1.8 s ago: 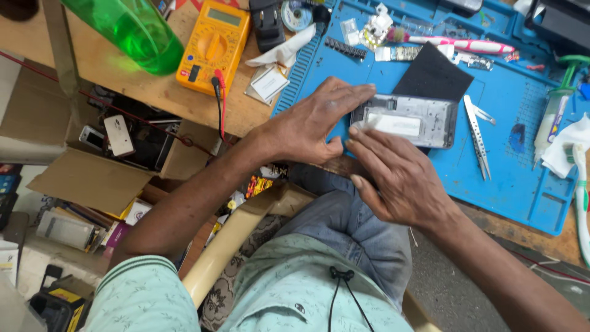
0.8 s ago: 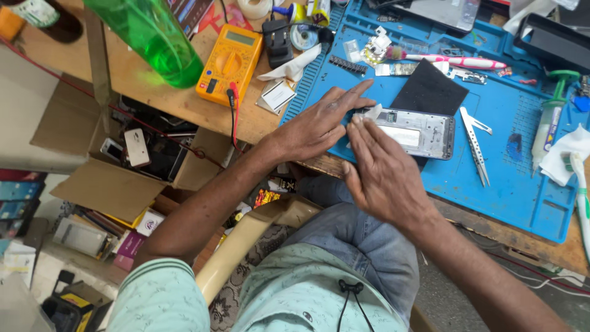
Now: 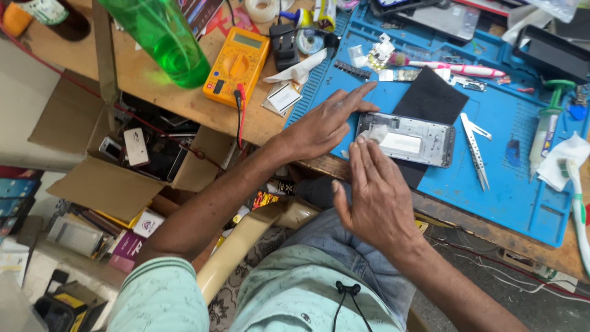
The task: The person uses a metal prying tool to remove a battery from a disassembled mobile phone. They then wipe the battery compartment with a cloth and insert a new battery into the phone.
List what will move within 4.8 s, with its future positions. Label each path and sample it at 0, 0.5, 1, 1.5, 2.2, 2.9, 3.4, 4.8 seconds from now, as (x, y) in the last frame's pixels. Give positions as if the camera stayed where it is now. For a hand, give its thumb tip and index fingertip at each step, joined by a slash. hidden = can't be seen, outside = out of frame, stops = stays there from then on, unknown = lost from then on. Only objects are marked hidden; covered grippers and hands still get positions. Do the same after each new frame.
disassembled phone frame: (405, 139) (408, 139) (422, 152) (422, 152) (422, 152) (422, 152) (428, 160) (416, 143)
crumpled wiping cloth: (373, 135) (379, 119) (532, 152) (518, 159) stops
metal prying tool: (475, 151) (475, 151) (475, 151) (475, 151) (487, 130) (519, 181) (467, 136) (449, 157)
green and white toothbrush: (579, 214) (579, 214) (564, 202) (551, 192) outside stops
left hand: (343, 127)/(372, 80) (344, 126)/(372, 81) (354, 156)/(373, 86) (358, 158)/(395, 101) (368, 182)/(378, 165) (391, 209)/(386, 193) (407, 213)/(413, 162) (412, 247)/(426, 189)
right hand: (334, 170)/(353, 128) (336, 162)/(358, 124) (529, 164)/(528, 157) (543, 194)/(551, 183) (476, 155)/(484, 155) (450, 182)/(453, 174) (424, 144)/(424, 131) (408, 169)/(405, 160)

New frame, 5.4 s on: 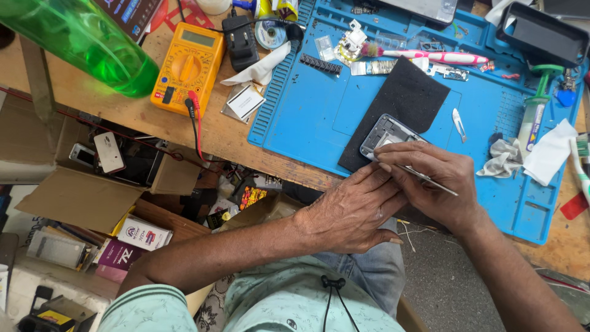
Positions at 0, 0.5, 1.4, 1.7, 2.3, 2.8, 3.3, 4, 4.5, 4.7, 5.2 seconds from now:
disassembled phone frame: (392, 140) (388, 148) (390, 141) (392, 140) (390, 139) (391, 139) (390, 140) (391, 142) (390, 141) (391, 141) (401, 148)
metal prying tool: (419, 174) (410, 125) (423, 147) (416, 144) (414, 148) (415, 140) (408, 152) (433, 119) (426, 131) (431, 126) (443, 113)
left hand: (397, 248)/(408, 189) (395, 248)/(412, 188) (393, 245)/(409, 188) (391, 248)/(406, 191) (397, 243)/(409, 186) (392, 242)/(407, 187) (393, 241)/(409, 184) (394, 235)/(416, 177) (392, 236)/(413, 176) (389, 234)/(413, 175) (391, 235)/(418, 168)
right hand: (388, 164)/(384, 154) (383, 137)/(385, 129) (390, 147)/(386, 142) (391, 147)/(387, 141) (388, 146)/(384, 141) (390, 139)/(391, 132) (402, 136)/(392, 128) (404, 117)/(404, 115) (406, 127)/(396, 120) (405, 121)/(396, 116) (415, 110)/(415, 107)

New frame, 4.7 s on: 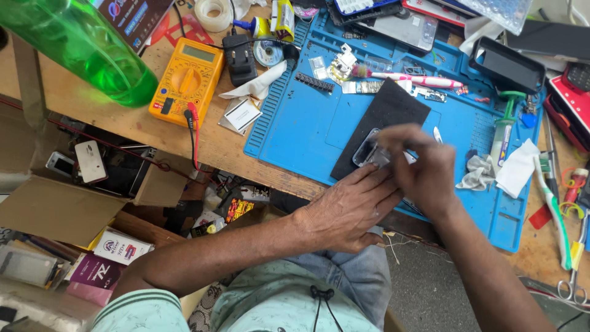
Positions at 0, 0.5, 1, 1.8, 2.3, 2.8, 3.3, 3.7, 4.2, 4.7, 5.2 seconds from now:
disassembled phone frame: (380, 155) (389, 162) (389, 165) (385, 163) stops
metal prying tool: (417, 142) (427, 131) (422, 131) (417, 161) (420, 155) (417, 157) stops
right hand: (391, 137)/(383, 132) (400, 127)/(400, 124) (398, 129)/(398, 125) (385, 154)/(388, 148) (392, 144)/(393, 140) stops

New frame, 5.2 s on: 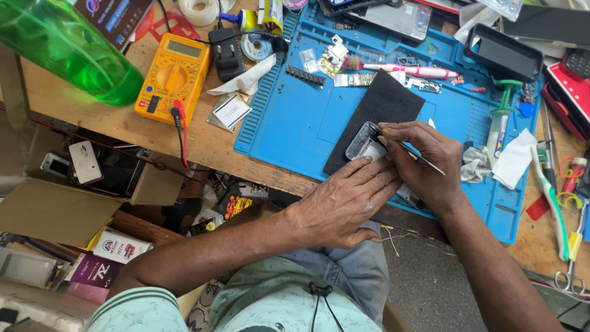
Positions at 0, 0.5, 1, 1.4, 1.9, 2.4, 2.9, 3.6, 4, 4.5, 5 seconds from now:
disassembled phone frame: (380, 155) (389, 162) (378, 160) (390, 162) (388, 162) (387, 163) (383, 162) (387, 160) (380, 156) (402, 136) (370, 150)
crumpled wiping cloth: (476, 164) (476, 164) (476, 164) (417, 151) (371, 116) (395, 148) (361, 130) (459, 167) (536, 196) (522, 189) (522, 189)
metal prying tool: (410, 152) (441, 164) (508, 158) (517, 173) (517, 173) (517, 173) (517, 173) (517, 173) (517, 173) hidden hidden
bubble wrap pouch: (498, 7) (498, 7) (498, 7) (498, 7) (498, 7) (498, 7) (498, 7) (498, 7) (498, 7) (498, 7) outside
left hand: (376, 241)/(398, 176) (377, 237)/(399, 172) (361, 225)/(381, 171) (379, 243)/(406, 186) (376, 249)/(404, 191) (373, 247)/(402, 191) (373, 240)/(402, 184) (326, 153)/(360, 93) (339, 162)/(370, 113) (353, 158)/(355, 131) (328, 150)/(332, 103)
right hand: (387, 141)/(387, 134) (410, 148)/(412, 141) (502, 168)/(515, 160) (426, 150)/(423, 137) (387, 106)/(389, 105) (400, 146)/(411, 142) (365, 115)/(369, 111) (352, 138)/(344, 127) (501, 186)/(502, 166) (471, 72)/(480, 45) outside

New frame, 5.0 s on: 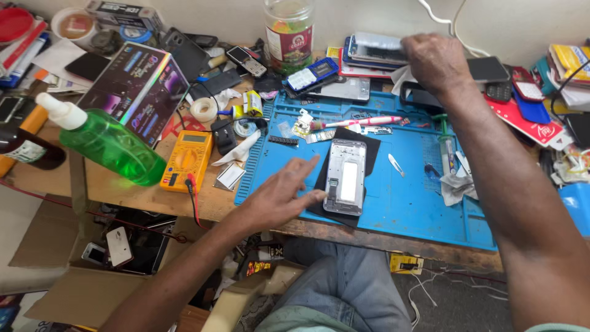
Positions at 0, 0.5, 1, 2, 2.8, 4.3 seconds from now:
bubble wrap pouch: (380, 46) (374, 94) (354, 124) (493, 103) (471, 143) (471, 143)
black and green replacement screen: hidden (373, 99) (348, 124) (346, 138) (394, 128) (267, 128)
left hand: (322, 197)/(319, 158) (336, 115)/(337, 95) (315, 98)/(347, 87) (317, 142)/(312, 127) (369, 138)/(370, 119) (308, 153)/(288, 115)
right hand: (405, 41)/(406, 49) (404, 103)/(396, 102) (379, 172)/(378, 158) (476, 137)/(524, 47) (375, 178)/(416, 115) (371, 200)/(370, 162)

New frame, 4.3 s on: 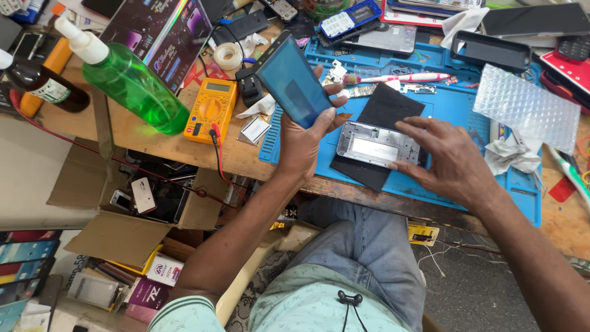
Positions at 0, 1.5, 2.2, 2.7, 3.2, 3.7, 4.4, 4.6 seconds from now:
black and green replacement screen: (293, 81) (365, 93) (366, 96) (377, 102) (378, 103) (381, 102) stops
left hand: (335, 111)/(317, 68) (358, 123)/(369, 74) (359, 123)/(370, 74) (364, 126)/(379, 81) (364, 127)/(378, 81) (366, 128)/(379, 83) (364, 130)/(380, 82) (364, 127)/(382, 80)
right hand: (397, 166)/(401, 125) (375, 163)/(381, 131) (370, 170)/(375, 135) (370, 171)/(373, 137) (375, 172)/(385, 132) (374, 175)/(382, 136) (369, 177)/(372, 137) (371, 176)/(377, 134)

